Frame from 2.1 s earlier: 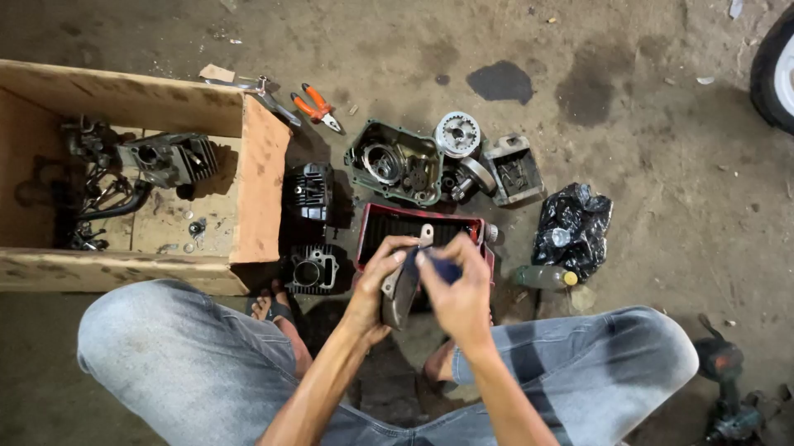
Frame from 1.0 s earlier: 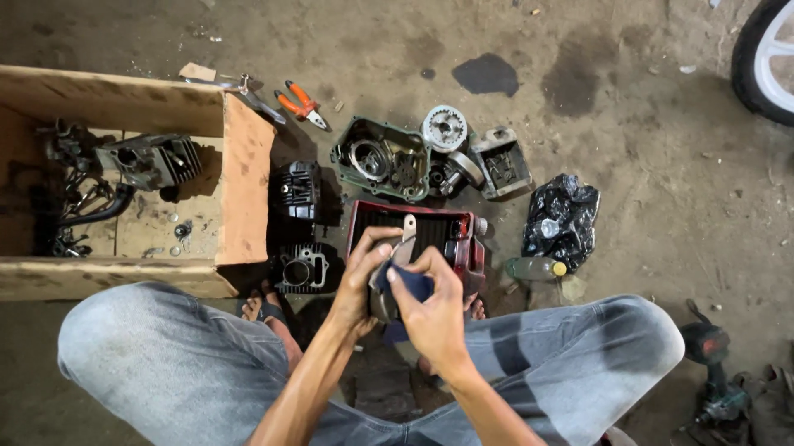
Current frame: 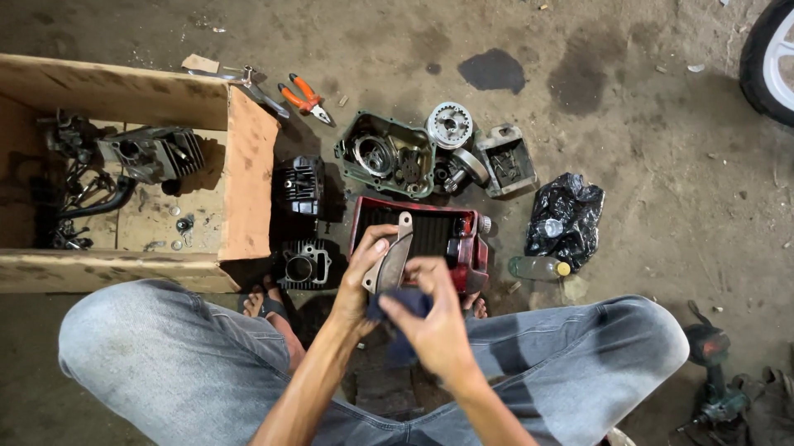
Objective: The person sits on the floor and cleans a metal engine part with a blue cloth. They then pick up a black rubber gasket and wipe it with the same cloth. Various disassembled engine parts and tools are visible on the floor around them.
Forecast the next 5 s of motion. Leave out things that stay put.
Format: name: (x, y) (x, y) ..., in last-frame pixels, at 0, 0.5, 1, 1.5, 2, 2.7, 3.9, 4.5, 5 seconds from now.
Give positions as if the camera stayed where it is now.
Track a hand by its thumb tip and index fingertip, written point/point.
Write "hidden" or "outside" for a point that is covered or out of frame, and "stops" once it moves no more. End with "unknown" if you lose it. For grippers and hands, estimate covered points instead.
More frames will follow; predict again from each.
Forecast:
curved metal engine cover plate: (390, 265) (398, 289) (406, 285) (397, 263) (397, 279) (393, 277) (403, 285) (405, 284) (397, 272)
dark blue cloth: (402, 310) (440, 255) (446, 243) (419, 295) (417, 272) (413, 281) (449, 263) (449, 263) (418, 306)
left hand: (385, 246)/(399, 230) (400, 258)/(416, 245) (404, 256)/(421, 246) (390, 245)/(407, 235) (395, 249)/(407, 240) (391, 253)/(404, 243) (399, 256)/(415, 245) (403, 259)/(417, 247) (391, 251)/(406, 239)
right hand: (381, 304)/(404, 266) (414, 248)/(417, 248) (434, 229)/(429, 240) (400, 293)/(414, 285) (387, 260)/(410, 270) (381, 274)/(399, 275) (430, 251)/(447, 261) (427, 254)/(446, 261) (390, 306)/(410, 307)

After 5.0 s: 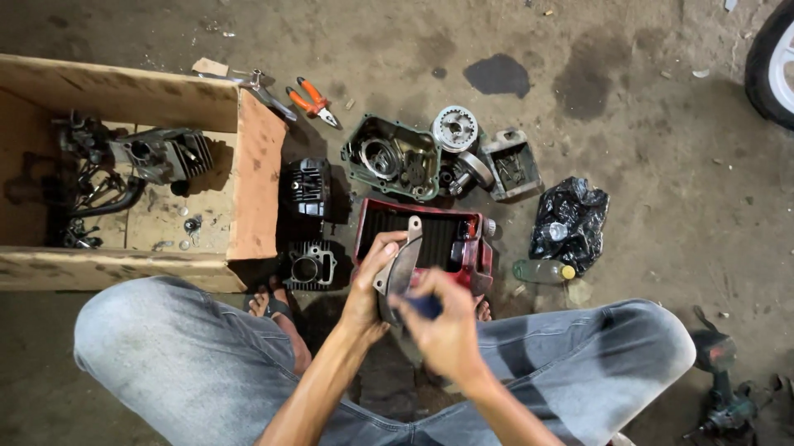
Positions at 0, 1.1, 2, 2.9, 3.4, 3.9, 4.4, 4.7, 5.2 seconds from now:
dark blue cloth: (419, 306) (414, 326) (457, 275) (441, 258) (433, 269) (440, 247) (436, 246) (437, 250) (426, 270)
left hand: (392, 251)/(407, 240) (389, 247)/(403, 228) (379, 241)/(406, 228) (393, 248)/(411, 232) (380, 247)/(399, 241) (382, 241)/(405, 245) (397, 236)/(419, 255) (400, 236)/(422, 256) (401, 247)/(419, 263)
right hand: (392, 307)/(411, 308) (378, 327)/(406, 327) (451, 252)/(457, 241) (423, 251)/(450, 222) (415, 258)/(439, 233) (420, 241)/(434, 214) (421, 235)/(432, 242) (425, 241)/(432, 241) (422, 270)/(418, 266)

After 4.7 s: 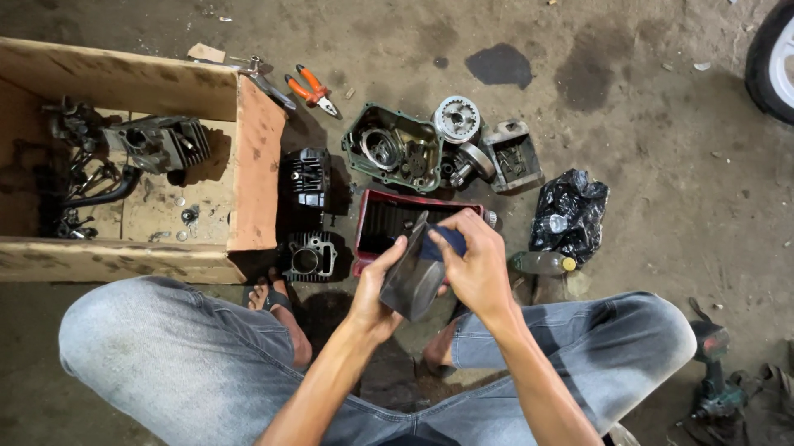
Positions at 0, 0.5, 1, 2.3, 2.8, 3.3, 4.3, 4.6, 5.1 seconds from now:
curved metal engine cover plate: (411, 274) (409, 272) (408, 269) (400, 261) (400, 252) (404, 258) (391, 254) stops
dark blue cloth: (442, 244) (430, 265) (432, 255) (419, 270) (390, 300) (426, 263) (404, 298) (401, 288) (399, 277)
left hand: (404, 230)/(426, 250) (404, 241)/(422, 257) (405, 235)/(420, 251) (392, 225)/(412, 239) (383, 219)/(411, 233) (386, 238)/(416, 241) (370, 240)/(398, 213) stops
right hand: (429, 235)/(437, 235) (426, 265)/(421, 260) (425, 250)/(429, 246) (409, 269)/(408, 266) (381, 298)/(377, 295) (402, 265)/(398, 267) (400, 325)/(387, 294) (412, 316)/(401, 278) (408, 303)/(398, 269)

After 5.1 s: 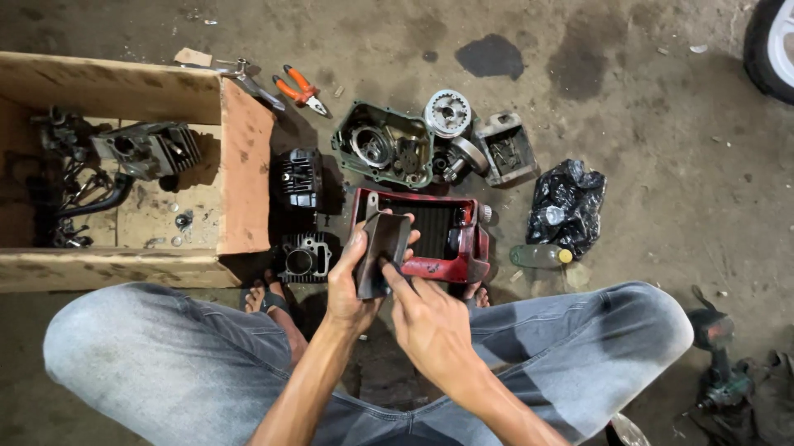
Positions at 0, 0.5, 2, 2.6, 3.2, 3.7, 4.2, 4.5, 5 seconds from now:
dark blue cloth: (388, 273) (384, 291) (386, 301) (385, 303) (393, 268) (408, 246) (401, 266) (397, 265) (381, 290)
left hand: (362, 236)/(386, 213) (361, 232)/(386, 210) (368, 234)/(391, 225) (359, 231)/(401, 223) (367, 244)/(391, 252) (374, 234)/(394, 245) (371, 231)/(395, 239) (369, 236)/(391, 240) (371, 222)/(401, 233)
right hand: (399, 298)/(387, 264) (398, 309)/(384, 273) (406, 308)/(381, 291) (397, 319)/(380, 293) (382, 262)/(383, 259) (402, 246)/(399, 236) (396, 271)/(395, 263) (395, 269)/(392, 261) (372, 286)/(367, 276)

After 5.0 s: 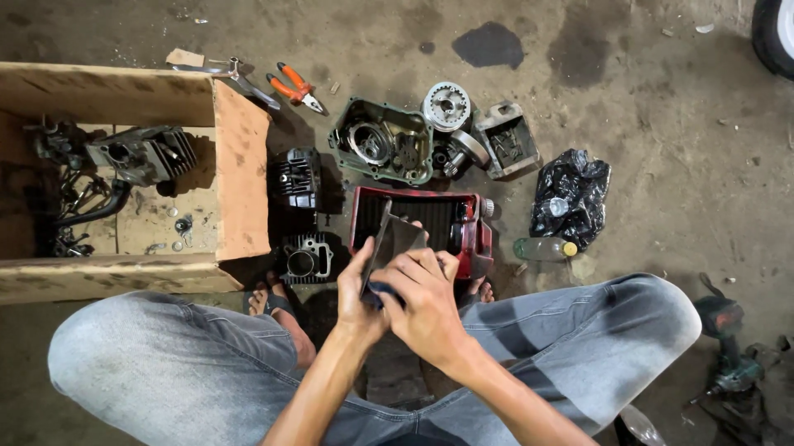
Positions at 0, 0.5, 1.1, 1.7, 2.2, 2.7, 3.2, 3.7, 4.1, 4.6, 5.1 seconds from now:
curved metal engine cover plate: (392, 250) (395, 250) (397, 265) (406, 276) (403, 273) (400, 260) (403, 250) (402, 248) (399, 244) (395, 248) (392, 261)
dark blue cloth: (382, 292) (390, 293) (411, 271) (427, 258) (426, 260) (406, 277) (403, 290) (403, 289) (399, 283) (412, 273) (415, 245)
left hand: (371, 223)/(401, 234) (371, 227)/(400, 242) (388, 247)/(411, 257) (395, 248)/(416, 258) (394, 245)/(416, 254) (385, 246)/(414, 252) (380, 237)/(408, 246) (382, 240)/(411, 252) (379, 235)/(404, 240) stops
right hand: (373, 289)/(368, 279) (381, 286)/(373, 283) (402, 263)/(403, 276) (422, 250)/(423, 254) (417, 253)/(417, 259) (402, 269)/(403, 278) (390, 279)/(389, 280) (386, 280)/(391, 278) (382, 281)/(391, 281) (388, 260)/(396, 270) (404, 234)/(405, 244)

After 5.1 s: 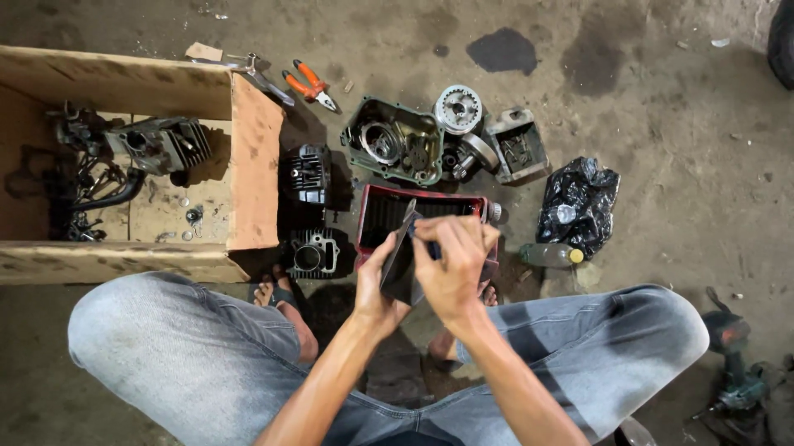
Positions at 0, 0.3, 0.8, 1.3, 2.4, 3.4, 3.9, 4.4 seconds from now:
dark blue cloth: (426, 242) (411, 279) (406, 291) (434, 262) (391, 270) (456, 249) (466, 256) (399, 288)
left hand: (388, 233)/(410, 239) (384, 230)/(406, 240) (376, 234)/(400, 242) (389, 236)/(410, 239) (370, 230)/(383, 224) (380, 236)/(394, 229) (376, 231)/(388, 225) (363, 232)/(380, 225)
right hand: (414, 230)/(416, 240) (392, 263)/(395, 275) (383, 280)/(391, 287) (407, 257)/(405, 254) (398, 276)/(390, 270) (457, 252)/(440, 228) (457, 241)/(456, 232) (400, 304)/(394, 290)

